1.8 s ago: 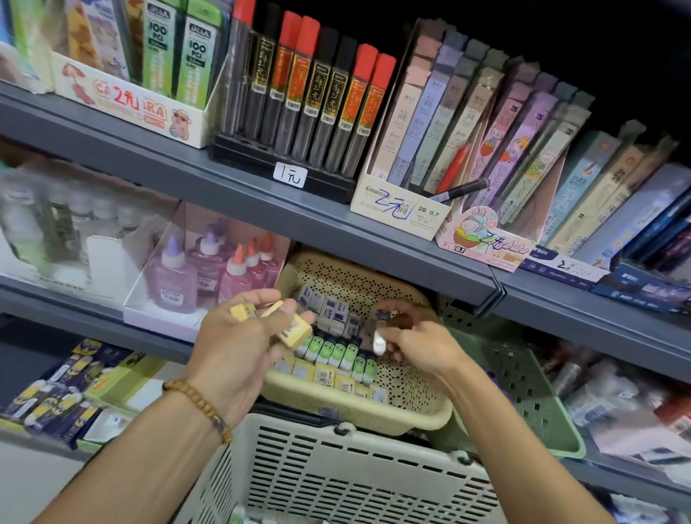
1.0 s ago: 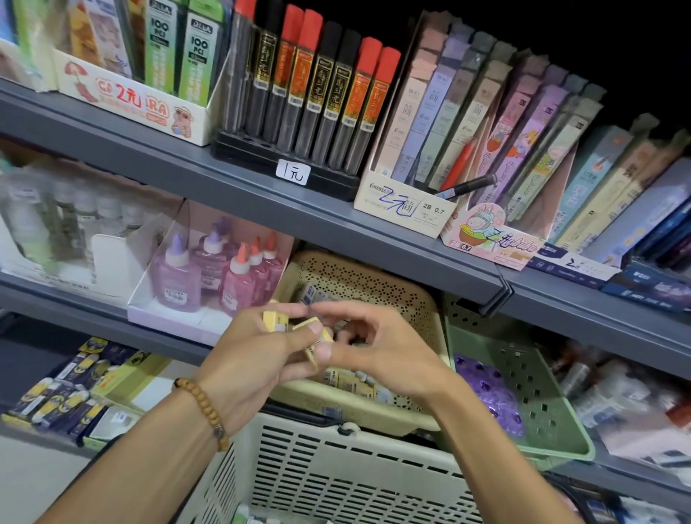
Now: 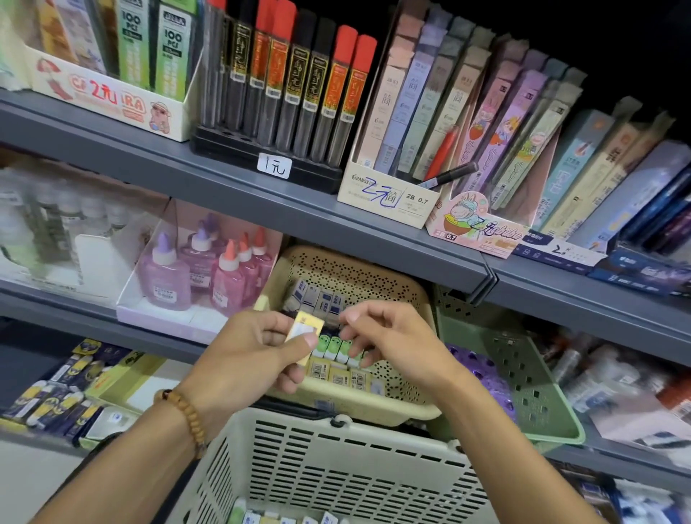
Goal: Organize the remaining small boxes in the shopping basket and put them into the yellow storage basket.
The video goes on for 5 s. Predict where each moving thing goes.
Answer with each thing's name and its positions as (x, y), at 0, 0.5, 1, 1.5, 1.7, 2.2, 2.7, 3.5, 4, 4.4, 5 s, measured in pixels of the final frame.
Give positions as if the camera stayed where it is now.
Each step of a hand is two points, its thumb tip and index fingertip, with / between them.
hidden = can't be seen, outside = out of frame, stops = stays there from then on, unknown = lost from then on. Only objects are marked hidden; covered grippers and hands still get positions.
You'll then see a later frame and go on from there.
yellow eraser: (303, 332) (310, 342) (278, 349) (278, 349) (278, 349) (278, 349) (278, 349) (278, 349) (278, 349) hidden hidden
handful of small boxed erasers: hidden hidden hidden hidden hidden outside outside outside outside (291, 448) (232, 328)
white and blue eraser: hidden hidden hidden hidden hidden hidden hidden outside outside (387, 374) (315, 284)
green and black eraser: hidden hidden outside outside outside outside outside outside (428, 517) (421, 367) (335, 281)
left hand: (316, 337)/(313, 342) (262, 326)/(273, 324) (224, 356)/(238, 353) outside/(291, 490) outside/(275, 512) outside/(288, 508) outside outside (360, 490)/(390, 518) (303, 386)/(316, 386) (222, 271)/(241, 290)
right hand: (345, 316)/(336, 325) (319, 329)/(315, 331) (326, 317)/(310, 319) outside outside outside/(352, 513) outside outside outside/(379, 485) (378, 387)/(378, 346) (310, 278)/(315, 272)

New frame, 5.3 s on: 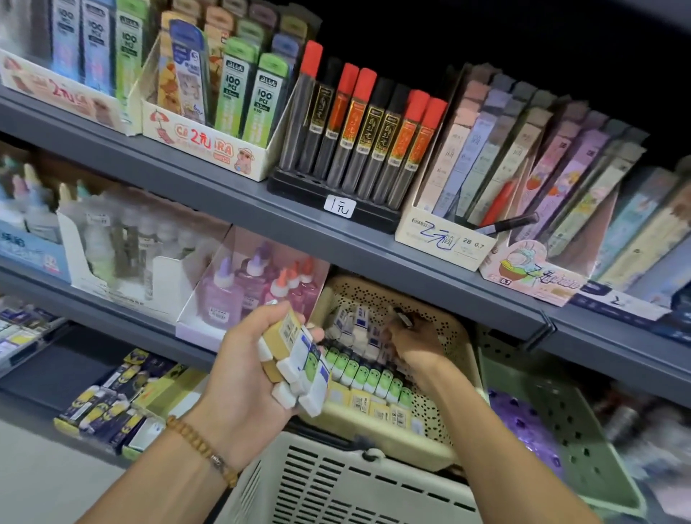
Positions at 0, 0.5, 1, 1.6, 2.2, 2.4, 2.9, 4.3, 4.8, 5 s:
handful of small boxed erasers: (295, 363) (306, 365) (296, 359) (284, 355) (294, 363) (297, 363) (291, 362) (303, 370) (316, 366) (330, 371)
green and black eraser: (403, 318) (407, 355) (406, 391) stops
yellow eraser: hidden hidden hidden (421, 396) (430, 417) (420, 424) stops
left hand: (294, 307)/(308, 325) (307, 311)/(319, 332) (295, 301)/(312, 318) (283, 297)/(295, 319) (295, 306)/(306, 328) (298, 306)/(311, 326) (292, 304)/(302, 327) (302, 316)/(315, 333) (309, 313)/(326, 329) (329, 325)/(342, 334)
right hand: (386, 316)/(383, 323) (409, 352)/(407, 357) (410, 382)/(410, 387) (407, 367)/(408, 388) (437, 402)/(431, 402) (426, 414)/(418, 416) (357, 344)/(363, 308) (392, 354)/(381, 349) (341, 423)/(343, 356) (365, 420)/(363, 364)

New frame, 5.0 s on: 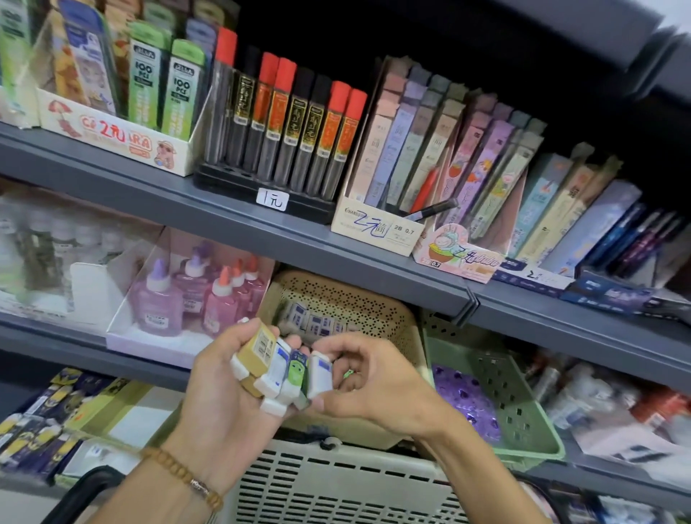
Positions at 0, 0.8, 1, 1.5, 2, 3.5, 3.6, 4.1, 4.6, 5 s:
handful of small boxed erasers: (272, 365) (254, 355) (255, 356) (259, 356) (230, 354) (220, 353) (220, 354) (239, 364) (233, 356) (228, 357)
left hand: (268, 320)/(282, 328) (247, 311)/(264, 317) (248, 312)/(266, 320) (263, 317)/(278, 322) (224, 316)/(230, 320) (222, 316)/(232, 316) (224, 321)/(233, 317) (254, 342)/(264, 320) (250, 327)/(259, 315) (235, 305)/(261, 315)
right hand: (309, 409)/(307, 355) (342, 344)/(346, 319) (312, 333)/(314, 318) (269, 399)/(279, 337) (286, 372)/(298, 333) (302, 346)/(305, 344) (304, 341)/(301, 340) (248, 408)/(248, 352) (312, 342)/(321, 317) (309, 338)/(323, 304)

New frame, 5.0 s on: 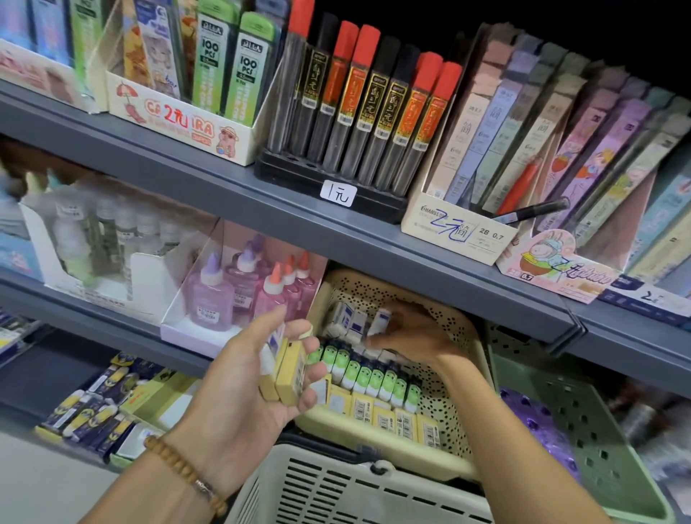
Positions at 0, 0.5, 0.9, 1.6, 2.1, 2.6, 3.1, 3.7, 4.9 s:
handful of small boxed erasers: (282, 367) (289, 359) (305, 355) (287, 356) (304, 362) (335, 368) (380, 328) hidden hidden
left hand: (293, 310)/(317, 321) (296, 322)/(319, 325) (310, 321)/(334, 321) (288, 329)/(302, 327) (307, 339)/(303, 335) (331, 352)/(323, 347) (301, 357)/(304, 344) (326, 490)/(343, 484) outside
right hand: (360, 345)/(374, 308) (334, 342)/(332, 334) (335, 373)/(325, 339) (330, 402)/(329, 367) (358, 418)/(356, 384) (320, 410)/(321, 349) (371, 354)/(375, 313) (446, 458)/(435, 440) outside

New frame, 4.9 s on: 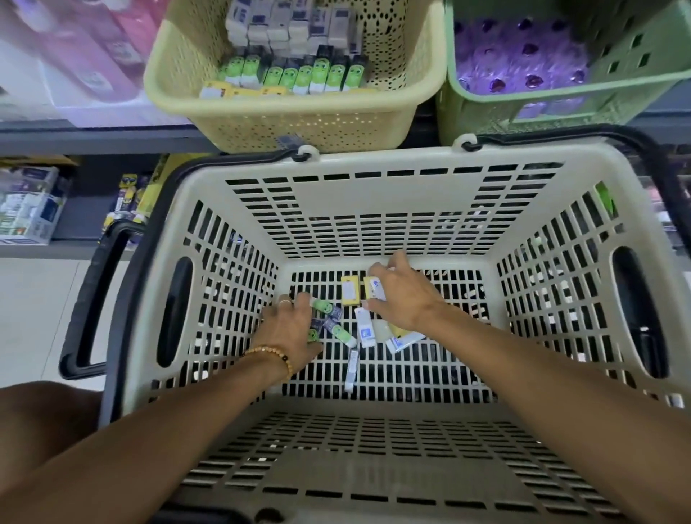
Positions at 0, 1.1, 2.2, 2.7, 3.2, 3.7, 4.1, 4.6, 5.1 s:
handful of small boxed erasers: (302, 330) (361, 293) (210, 182) outside outside outside outside outside outside
white and blue eraser: (376, 290) (434, 284) (223, 183) outside outside hidden hidden hidden hidden
white and blue eraser: hidden (450, 306) (361, 131) outside outside outside (342, 1) outside outside
pair of yellow erasers: (351, 290) (372, 294) (223, 176) outside outside outside outside outside outside
left hand: (322, 344)/(309, 301) (386, 294)/(355, 272) (296, 161)/(278, 143) outside/(120, 2) outside outside outside outside/(134, 4) outside
right hand: (363, 300)/(370, 270) (422, 271)/(422, 283) (342, 159)/(347, 152) outside/(323, 2) outside outside outside outside (298, 38)/(295, 32)

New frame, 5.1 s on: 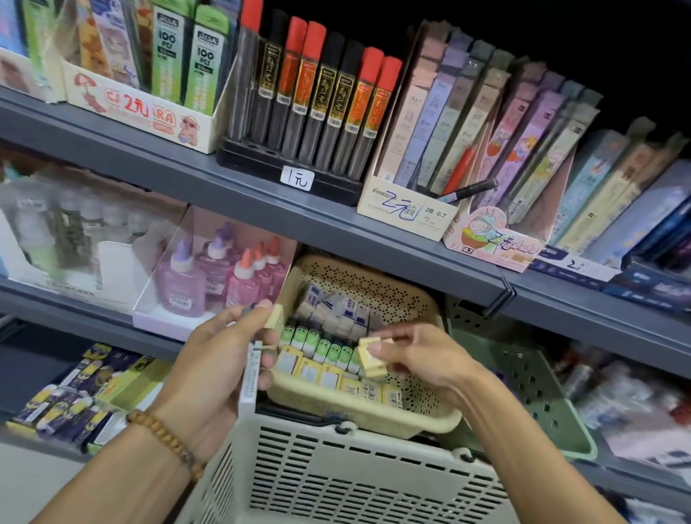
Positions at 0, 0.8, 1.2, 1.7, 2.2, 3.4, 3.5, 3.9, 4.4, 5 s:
handful of small boxed erasers: (255, 362) (284, 353) (291, 346) (282, 347) (278, 346) (271, 314) (282, 320) (298, 337) (342, 340) (347, 329)
pair of yellow erasers: (373, 358) (349, 382) stops
left hand: (277, 303)/(275, 315) (290, 316)/(291, 300) (304, 324)/(306, 298) (296, 321)/(302, 310) (292, 326)/(294, 318) (275, 304)/(271, 297) (286, 309)/(282, 303) (307, 325)/(299, 320) (290, 338)/(295, 330) (300, 361)/(305, 345)
right hand: (369, 350)/(365, 342) (363, 362)/(367, 367) (308, 384)/(328, 357) (369, 305)/(367, 301) (350, 288)/(342, 290) (361, 322)/(364, 315) (358, 315)/(359, 311) (308, 302)/(306, 305) (351, 323)/(349, 321) (356, 322)/(349, 314)

